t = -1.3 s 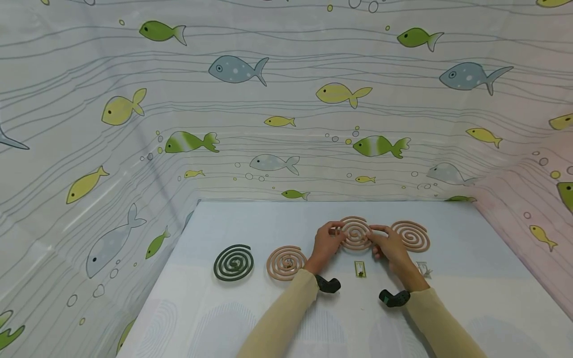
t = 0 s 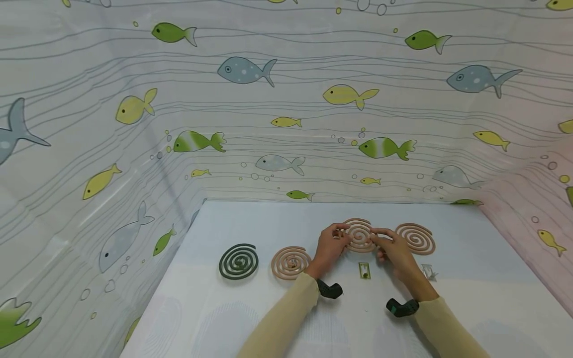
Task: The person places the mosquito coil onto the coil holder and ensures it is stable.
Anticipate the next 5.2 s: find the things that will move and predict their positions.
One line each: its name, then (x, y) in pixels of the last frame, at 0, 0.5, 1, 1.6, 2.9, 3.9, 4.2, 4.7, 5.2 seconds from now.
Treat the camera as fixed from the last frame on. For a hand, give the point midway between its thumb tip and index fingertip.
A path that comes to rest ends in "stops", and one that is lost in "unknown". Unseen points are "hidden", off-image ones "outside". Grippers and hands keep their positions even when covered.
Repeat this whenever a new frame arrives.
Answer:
tan spiral mosquito coil: (359, 236) (359, 237) (360, 241) (362, 246) (366, 263) (367, 271) stops
left hand: (347, 232) (348, 233) (349, 238) (351, 244) (355, 264) (357, 271) stops
right hand: (367, 234) (368, 235) (370, 240) (371, 244) (376, 264) (376, 273) stops

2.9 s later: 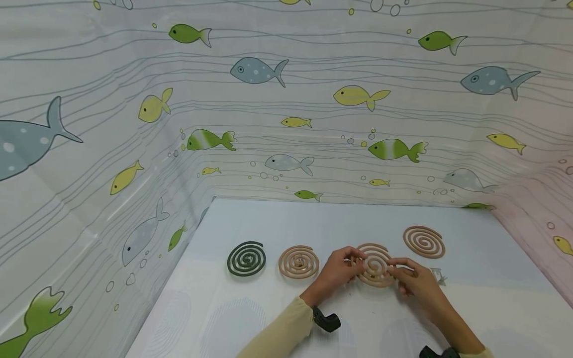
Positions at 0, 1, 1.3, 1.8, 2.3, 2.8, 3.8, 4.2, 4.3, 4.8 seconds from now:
left hand: (363, 264) (365, 272) (367, 273) (369, 275) (367, 274) stops
right hand: (384, 265) (384, 275) (383, 273) (383, 274) (380, 274) (380, 275) (377, 274) stops

